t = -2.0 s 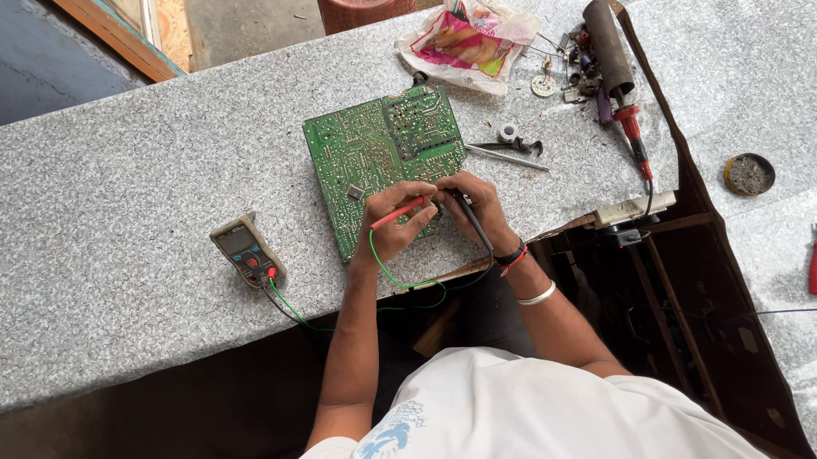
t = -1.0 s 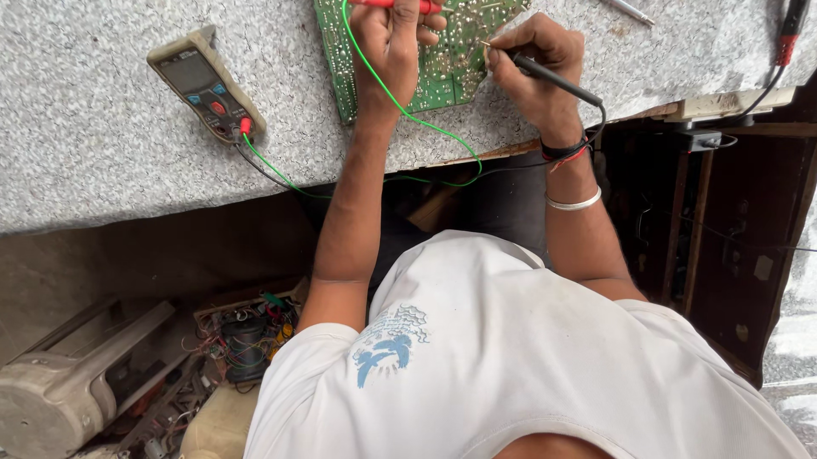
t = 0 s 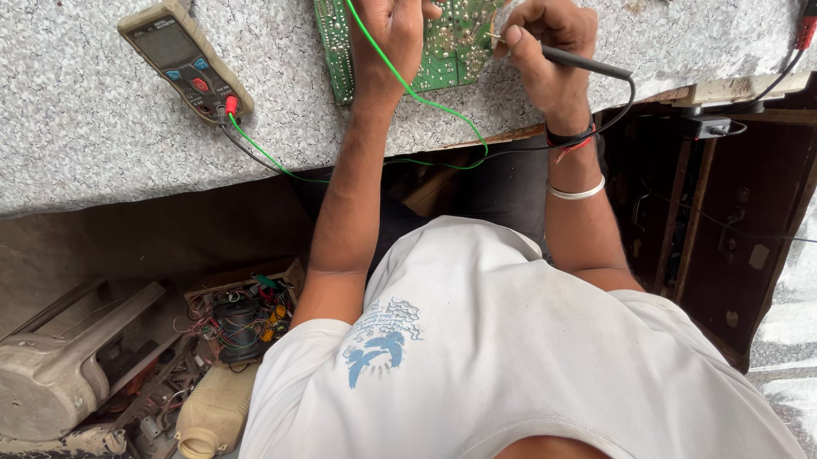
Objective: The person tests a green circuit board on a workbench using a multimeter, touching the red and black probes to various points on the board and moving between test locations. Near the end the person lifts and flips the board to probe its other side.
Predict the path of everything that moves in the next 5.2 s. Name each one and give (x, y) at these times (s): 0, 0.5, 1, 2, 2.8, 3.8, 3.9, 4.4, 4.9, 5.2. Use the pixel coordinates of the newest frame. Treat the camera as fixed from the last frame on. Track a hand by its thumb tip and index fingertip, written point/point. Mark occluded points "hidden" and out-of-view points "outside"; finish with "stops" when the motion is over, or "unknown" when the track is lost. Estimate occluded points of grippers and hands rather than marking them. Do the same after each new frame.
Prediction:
red multimeter probe: outside outside outside outside outside (436, 25) (433, 30) (431, 40) (433, 36) (437, 35)
black multimeter probe: (578, 61) (549, 62) (530, 82) (523, 103) (528, 76) (532, 83) stops
left hand: outside outside outside outside outside (467, 15)/outside (480, 27)/outside (490, 33)/outside stops
right hand: (509, 27)/(510, 35) (478, 47)/(496, 31) (483, 69)/(473, 60) (483, 80)/(469, 72) (494, 48)/(493, 24) (495, 33)/(508, 12) (494, 32)/(507, 14) stops

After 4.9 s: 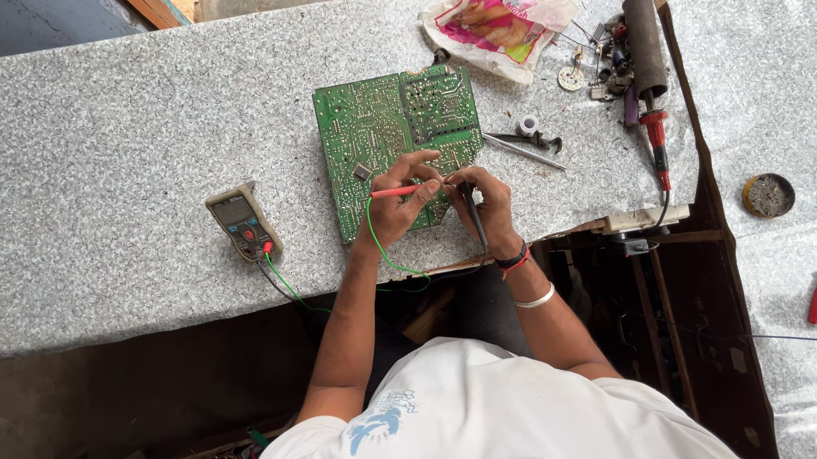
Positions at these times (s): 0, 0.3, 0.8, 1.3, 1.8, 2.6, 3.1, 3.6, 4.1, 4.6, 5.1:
red multimeter probe: (402, 190) (405, 189) (406, 187) (407, 188) (412, 176) (416, 162) (428, 158) (427, 154) (427, 154) (427, 154) (421, 154)
left hand: (439, 183)/(435, 153) (440, 183)/(436, 153) (441, 180)/(436, 149) (446, 188)/(438, 150) (447, 186)/(430, 148) (444, 181)/(425, 163) (442, 179)/(442, 169) (440, 174)/(441, 164) (442, 172)/(442, 159) (440, 170)/(438, 149) (436, 167)/(431, 148)
right hand: (442, 184)/(450, 174) (442, 182)/(450, 173) (442, 180)/(451, 170) (444, 179)/(452, 167) (446, 185)/(457, 173) (446, 187)/(455, 175) (442, 188)/(454, 177) (441, 189)/(453, 176) (441, 182)/(453, 171) (453, 184)/(460, 177) (460, 182)/(466, 181)

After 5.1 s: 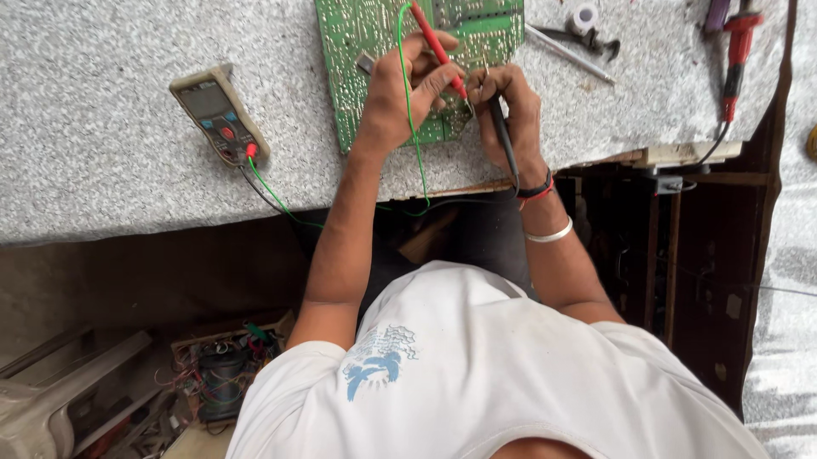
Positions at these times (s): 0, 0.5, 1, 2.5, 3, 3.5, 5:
red multimeter probe: (438, 50) (440, 63) (441, 63) (436, 61) (431, 56) (419, 52) (414, 57)
black multimeter probe: (503, 135) (511, 130) (492, 150) (502, 153) (493, 148) (501, 144) (493, 138)
left hand: (455, 70)/(452, 43) (446, 63)/(447, 40) (449, 62)/(431, 6) (438, 52)/(431, 23) (434, 53)/(425, 23) (430, 59)/(425, 41) (429, 51)/(424, 45)
right hand: (481, 92)/(489, 92) (480, 85)/(494, 86) (458, 107)/(479, 117) (458, 111)/(488, 112) (456, 104)/(480, 108) (470, 94)/(487, 99) (463, 87)/(477, 87)

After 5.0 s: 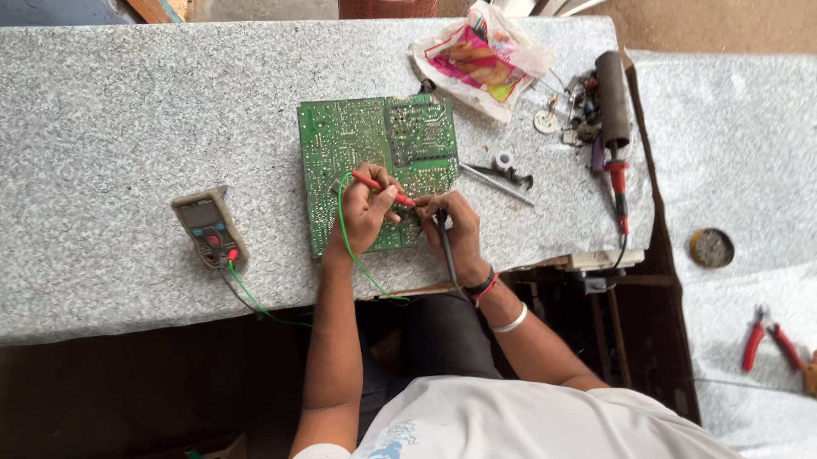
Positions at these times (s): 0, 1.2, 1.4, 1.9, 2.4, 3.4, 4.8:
red multimeter probe: (382, 189) (384, 188) (382, 190) (382, 195) (382, 204) (368, 215) (366, 187)
black multimeter probe: (447, 249) (450, 252) (451, 248) (450, 247) (445, 251) (443, 258) (455, 230)
left hand: (393, 185)/(390, 181) (401, 180)/(397, 171) (418, 201)/(415, 178) (418, 207)/(411, 198) (414, 212)/(407, 203) (407, 223)/(408, 207) (405, 195)/(393, 166)

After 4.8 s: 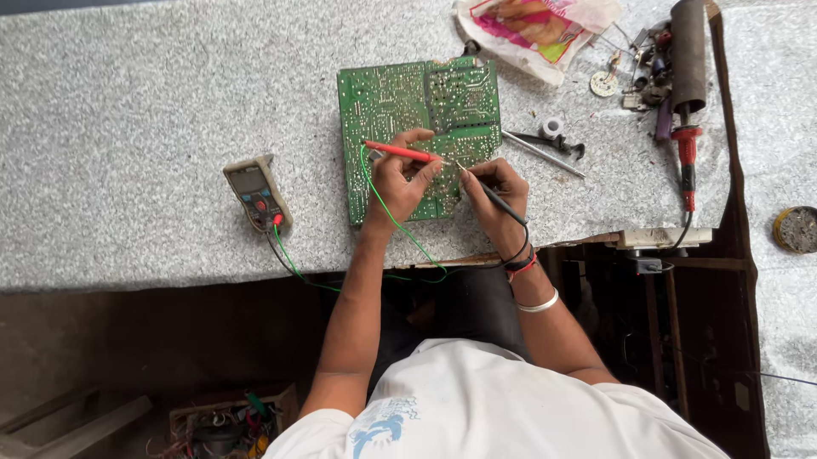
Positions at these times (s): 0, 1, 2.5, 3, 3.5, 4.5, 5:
red multimeter probe: (403, 152) (416, 166) hidden hidden (393, 168) (401, 161) (401, 160)
black multimeter probe: (497, 199) (499, 203) (513, 219) (501, 231) (505, 226) (496, 225) (494, 223)
left hand: (443, 160)/(432, 129) (444, 168)/(435, 162) unknown
right hand: (464, 174)/(469, 175) (475, 183)/(477, 173) (477, 203)/(471, 197) (470, 207)/(463, 202) (469, 209)/(462, 203) stops

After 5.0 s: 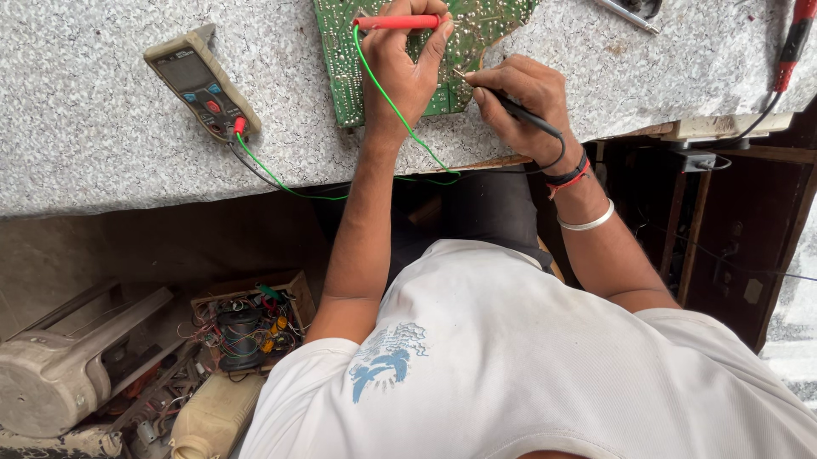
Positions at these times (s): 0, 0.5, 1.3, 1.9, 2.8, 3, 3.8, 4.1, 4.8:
black multimeter probe: (522, 112) (524, 115) (533, 112) (533, 102) (548, 79) (552, 78) (538, 78) stops
left hand: (453, 23)/(437, 17) (449, 20)/(438, 13) (450, 21)/(439, 14) (450, 19)/(439, 12) (449, 21)/(438, 12) (449, 23)/(438, 11) (448, 13)/(436, 1) (450, 13)/(437, 2) (455, 9)/outside
right hand: (481, 95)/(476, 83) (481, 95)/(475, 85) (487, 89)/(482, 81) (490, 76)/(484, 68) (495, 63)/(485, 60) (494, 62)/(485, 59) (489, 65)/(479, 60) (489, 62)/(480, 55) (486, 61)/(480, 51)

